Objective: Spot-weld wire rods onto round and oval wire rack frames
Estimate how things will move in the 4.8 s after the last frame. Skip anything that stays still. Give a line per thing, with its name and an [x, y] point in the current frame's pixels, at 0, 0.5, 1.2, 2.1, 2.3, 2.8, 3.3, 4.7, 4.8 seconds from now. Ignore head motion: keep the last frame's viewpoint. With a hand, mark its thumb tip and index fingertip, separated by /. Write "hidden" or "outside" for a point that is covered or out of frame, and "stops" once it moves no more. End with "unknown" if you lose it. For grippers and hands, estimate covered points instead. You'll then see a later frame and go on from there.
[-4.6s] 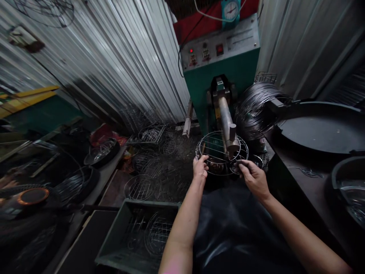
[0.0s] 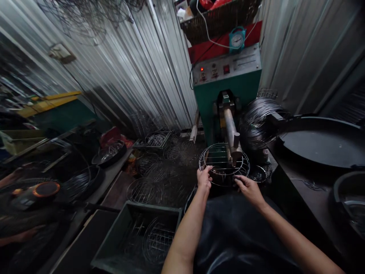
round wire rack: [224, 164] [224, 163] [224, 161] [222, 166] [219, 169] [219, 169] [221, 167] [223, 162] [223, 162]
left hand: [212, 164]/[206, 167] [212, 165]/[205, 167] [213, 160]/[208, 165] [207, 160]/[205, 163] [204, 169]/[203, 173] [203, 170]/[203, 172] [206, 168]/[203, 171] [209, 164]/[203, 164] [209, 163]/[203, 164]
right hand: [234, 178]/[232, 177] [235, 175]/[233, 175] [236, 170]/[233, 170] unknown

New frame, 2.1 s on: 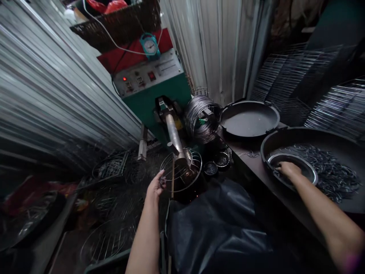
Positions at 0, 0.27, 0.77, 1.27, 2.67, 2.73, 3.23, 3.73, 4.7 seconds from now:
left hand: [164, 171]/[163, 175] [162, 182]/[162, 187] [162, 183]/[162, 186] [165, 180]/[162, 185] [165, 175]/[161, 177] [165, 175]/[161, 177] [165, 172]/[163, 177] [164, 169]/[162, 171] [160, 181]/[158, 190]

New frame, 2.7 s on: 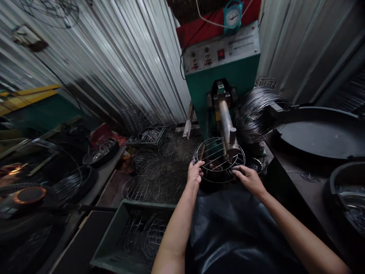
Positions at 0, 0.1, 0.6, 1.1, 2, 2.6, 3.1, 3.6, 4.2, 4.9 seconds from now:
round wire rack: [219, 159] [219, 159] [219, 159] [216, 163] [216, 166] [216, 166] [217, 161] [219, 159] stops
left hand: [204, 161]/[199, 161] [204, 161]/[199, 161] [205, 158]/[200, 161] [202, 155]/[200, 156] [198, 165]/[194, 172] [201, 169]/[196, 170] [203, 165]/[195, 167] [206, 164]/[198, 165] [206, 160]/[200, 164] [200, 157]/[199, 162]
right hand: [233, 171]/[231, 171] [233, 170]/[231, 170] [231, 168]/[229, 169] [364, 221]/[364, 220] [250, 175]/[246, 174] [265, 205]/[265, 208] [230, 175]/[229, 176] [233, 171]/[231, 172] [233, 167]/[232, 168] unknown

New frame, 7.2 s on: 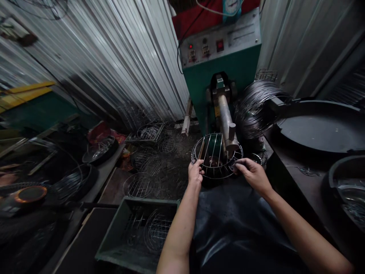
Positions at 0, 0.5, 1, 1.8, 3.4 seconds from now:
right hand: [236, 165]/[235, 166] [232, 167]/[232, 169] [231, 163]/[231, 165] [232, 162]/[232, 163] [252, 181]/[249, 176]

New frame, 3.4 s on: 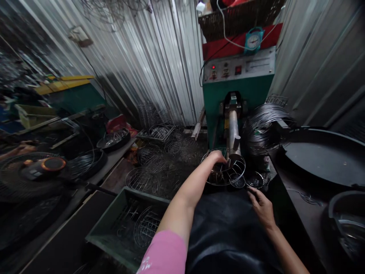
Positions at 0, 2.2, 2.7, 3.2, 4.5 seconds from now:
round wire rack: hidden hidden hidden [204, 177] [229, 179]
right hand: [249, 191]/[247, 187] [203, 84]/[213, 75] [204, 82]/[211, 75] [195, 60]/[200, 48] [247, 182]/[245, 181]

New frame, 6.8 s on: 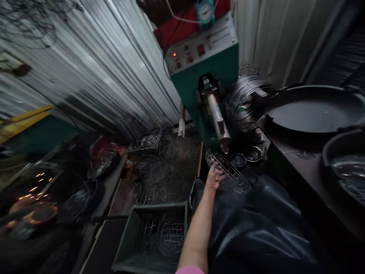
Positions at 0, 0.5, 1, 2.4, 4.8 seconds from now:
round wire rack: [228, 172] [227, 172] [230, 179] [225, 177] [229, 166]
long-nose pliers: hidden hidden [258, 212] [264, 224] hidden
left hand: [222, 172]/[218, 164] [225, 175]/[213, 171] [229, 183]/[218, 183] [227, 183]/[214, 181] [225, 158]/[220, 154]

